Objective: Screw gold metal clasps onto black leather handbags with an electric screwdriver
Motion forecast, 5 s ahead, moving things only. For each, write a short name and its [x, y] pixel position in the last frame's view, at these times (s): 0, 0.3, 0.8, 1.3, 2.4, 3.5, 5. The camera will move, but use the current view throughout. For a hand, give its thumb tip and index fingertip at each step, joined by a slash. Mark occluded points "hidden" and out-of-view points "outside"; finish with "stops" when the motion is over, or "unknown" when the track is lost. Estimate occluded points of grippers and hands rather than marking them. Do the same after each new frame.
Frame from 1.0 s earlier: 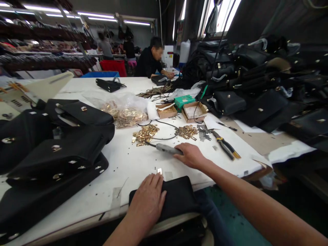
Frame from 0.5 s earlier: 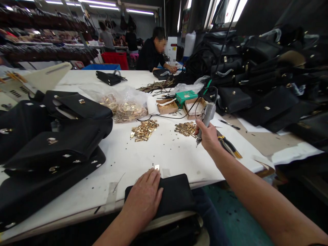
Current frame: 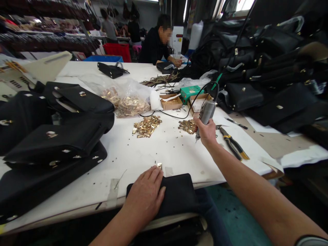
grey electric screwdriver: [206, 118] [206, 118] [186, 135] [180, 143] [181, 144] [172, 134] [167, 130]
black handbag with open beige-lined flap: [168, 201] [168, 202] [167, 215] [168, 217] [168, 216] [167, 216] [168, 214]
left hand: [162, 187]/[164, 172] [163, 187]/[164, 173] [170, 188]/[165, 176] [168, 186]/[164, 179] [167, 184]/[164, 178] [168, 188]/[164, 176] [165, 189]/[164, 178]
right hand: [195, 118]/[198, 122] [194, 117]/[198, 121] [174, 132]/[177, 139] [168, 142]/[172, 148] [168, 143]/[171, 151] [156, 137]/[160, 144] [150, 135]/[155, 142]

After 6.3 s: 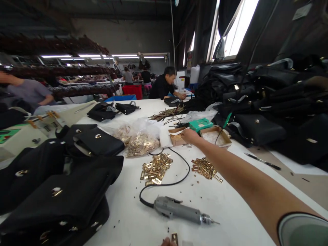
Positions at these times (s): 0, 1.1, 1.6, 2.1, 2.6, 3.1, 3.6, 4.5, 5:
grey electric screwdriver: [180, 211] [180, 211] [180, 211] [180, 211] [176, 194] [219, 171] [212, 169] [205, 212] [206, 215]
pinch of small gold screws: hidden [186, 142] [222, 197] [225, 199] [228, 202] [231, 206] stops
right hand: [181, 137]/[182, 137] [185, 145]/[184, 146] [227, 203]/[221, 204] [232, 198]/[225, 192] [184, 209]/[183, 201] [206, 171]/[209, 174] [199, 170]/[203, 175] [193, 209]/[197, 213] [194, 211]/[198, 216]

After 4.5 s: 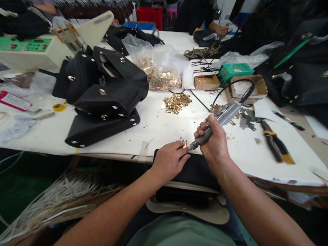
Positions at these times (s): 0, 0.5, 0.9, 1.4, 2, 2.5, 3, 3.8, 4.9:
grey electric screwdriver: [216, 123] [217, 124] [218, 123] [218, 124] [219, 123] [214, 119] [207, 122] [194, 124] [202, 106]
left hand: [189, 156]/[190, 150] [188, 156]/[190, 152] [188, 156]/[189, 153] [189, 156]/[190, 152] [189, 158]/[190, 150] [186, 163]/[188, 153] [186, 163]/[188, 153] stops
right hand: [210, 115]/[209, 123] [211, 116]/[210, 124] [210, 117]/[208, 125] [209, 119]/[208, 126] [209, 118]/[208, 126] [203, 116]/[201, 123] [187, 125]/[188, 131] [175, 135]/[179, 139] [189, 113]/[191, 117]

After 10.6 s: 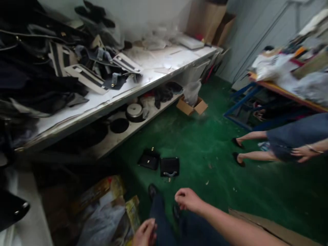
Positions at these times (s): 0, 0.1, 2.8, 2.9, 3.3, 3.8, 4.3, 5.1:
left hand: [167, 238]/[168, 229] [144, 197]/[146, 204] unknown
right hand: [172, 199]/[175, 201] [172, 182]/[173, 185] outside unknown

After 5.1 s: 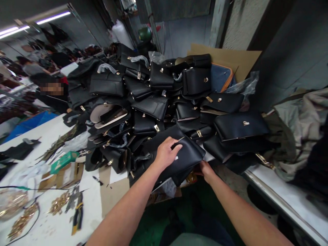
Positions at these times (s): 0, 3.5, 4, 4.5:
left hand: [180, 145]/[180, 145] outside outside outside

